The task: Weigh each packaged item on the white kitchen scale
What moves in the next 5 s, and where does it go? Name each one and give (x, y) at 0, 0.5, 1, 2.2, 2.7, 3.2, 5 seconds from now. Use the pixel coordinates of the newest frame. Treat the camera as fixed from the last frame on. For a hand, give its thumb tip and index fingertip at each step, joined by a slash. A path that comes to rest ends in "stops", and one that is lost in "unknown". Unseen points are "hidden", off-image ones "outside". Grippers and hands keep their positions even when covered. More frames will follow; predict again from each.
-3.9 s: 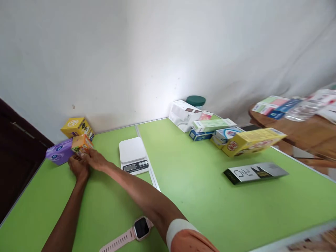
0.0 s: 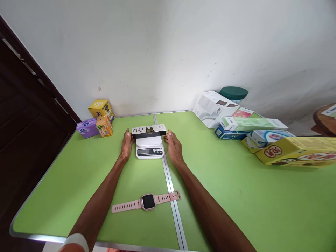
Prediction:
slim black and white box: (149, 131) (149, 131) (149, 131) (97, 146) (94, 140) stops
yellow snack box with red lettering: (299, 151) (299, 151) (299, 151) (299, 151) (299, 151) (299, 151) (204, 142)
left hand: (127, 130)/(129, 128) (127, 130)/(129, 127) (133, 134)/(129, 126) (84, 148)/(87, 146) (87, 146)/(83, 139) (106, 158)/(100, 153) (199, 153)/(188, 137)

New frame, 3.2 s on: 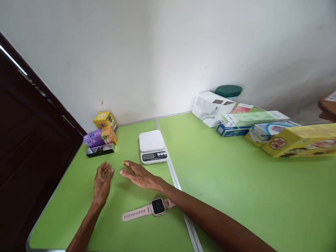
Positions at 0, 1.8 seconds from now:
yellow snack box with red lettering: (302, 141) (208, 142)
left hand: (113, 167)/(107, 162) (203, 153)/(190, 138)
right hand: (117, 174)/(119, 163) (244, 136)/(215, 139)

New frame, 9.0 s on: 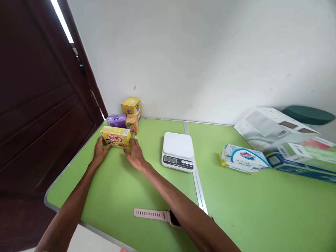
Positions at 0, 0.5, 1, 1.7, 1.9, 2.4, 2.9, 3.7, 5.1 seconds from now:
white and blue soap box: (245, 158) (245, 158) (245, 158) (232, 145) (233, 146) (244, 151) (183, 138) (181, 142) (181, 142)
left hand: (113, 143)/(107, 138) (132, 154)/(120, 141) (243, 175)/(230, 145) (227, 153)/(220, 133) (224, 154)/(220, 136) (243, 160)/(226, 139) (181, 143)/(174, 130) (157, 135)/(155, 130) (162, 138)/(158, 132)
right hand: (123, 148)/(126, 136) (141, 163)/(141, 148) (271, 172)/(282, 163) (246, 154)/(238, 146) (246, 154)/(235, 149) (261, 159)/(250, 152) (194, 147)/(191, 136) (201, 146)/(191, 145) (202, 147)/(192, 149)

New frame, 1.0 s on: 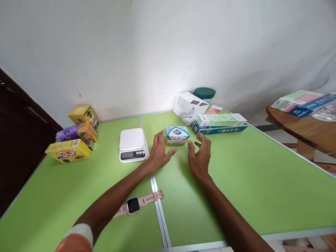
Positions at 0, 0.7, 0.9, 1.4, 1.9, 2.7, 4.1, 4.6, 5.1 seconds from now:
white and blue soap box: (177, 134) (165, 129) (167, 130) (172, 131) (130, 134) (132, 138) stops
left hand: (175, 149)/(164, 130) (165, 136)/(158, 122) (164, 137)/(159, 124) (173, 138)/(163, 125) (130, 139)/(124, 129) (108, 139)/(112, 134) (113, 140)/(115, 134) unknown
right hand: (187, 141)/(192, 133) (171, 133)/(170, 128) (171, 133)/(170, 131) (179, 134)/(177, 130) (137, 139)/(137, 131) (144, 137)/(141, 138) (145, 137)/(142, 141) (145, 137)/(142, 141) (145, 138)/(142, 138)

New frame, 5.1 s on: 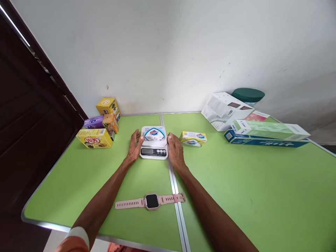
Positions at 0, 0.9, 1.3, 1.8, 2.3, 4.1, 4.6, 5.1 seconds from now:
white and blue soap box: (154, 134) (152, 132) (99, 117) (107, 118) (110, 115) (105, 118) stops
yellow and white soap box: (193, 139) (193, 139) (193, 139) (193, 139) (193, 139) (154, 131) stops
left hand: (144, 136)/(139, 128) (154, 138)/(152, 128) (104, 122)/(101, 114) (109, 122)/(107, 115) (119, 120)/(115, 108) (154, 133)/(149, 124) (136, 130)/(139, 126) (139, 131)/(140, 127)
right hand: (170, 136)/(164, 136) (155, 136)/(156, 125) (143, 140)/(143, 131) (160, 144)/(160, 137) (162, 143)/(161, 136) (163, 132)/(162, 127) (168, 133)/(164, 130) (168, 133)/(162, 132)

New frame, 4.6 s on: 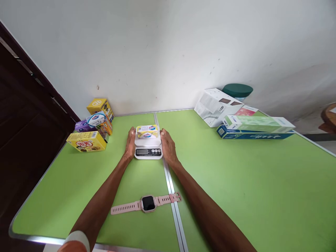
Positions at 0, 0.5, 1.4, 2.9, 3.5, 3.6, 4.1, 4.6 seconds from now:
yellow and white soap box: (147, 132) (147, 132) (147, 132) (147, 132) (148, 132) (149, 131) (124, 132) (78, 131)
left hand: (130, 131)/(133, 126) (133, 132)/(134, 127) (138, 132)/(136, 128) (140, 134)/(137, 128) (151, 135)/(139, 120) (152, 135)/(146, 121) (129, 136)/(126, 129) (83, 134)/(82, 129)

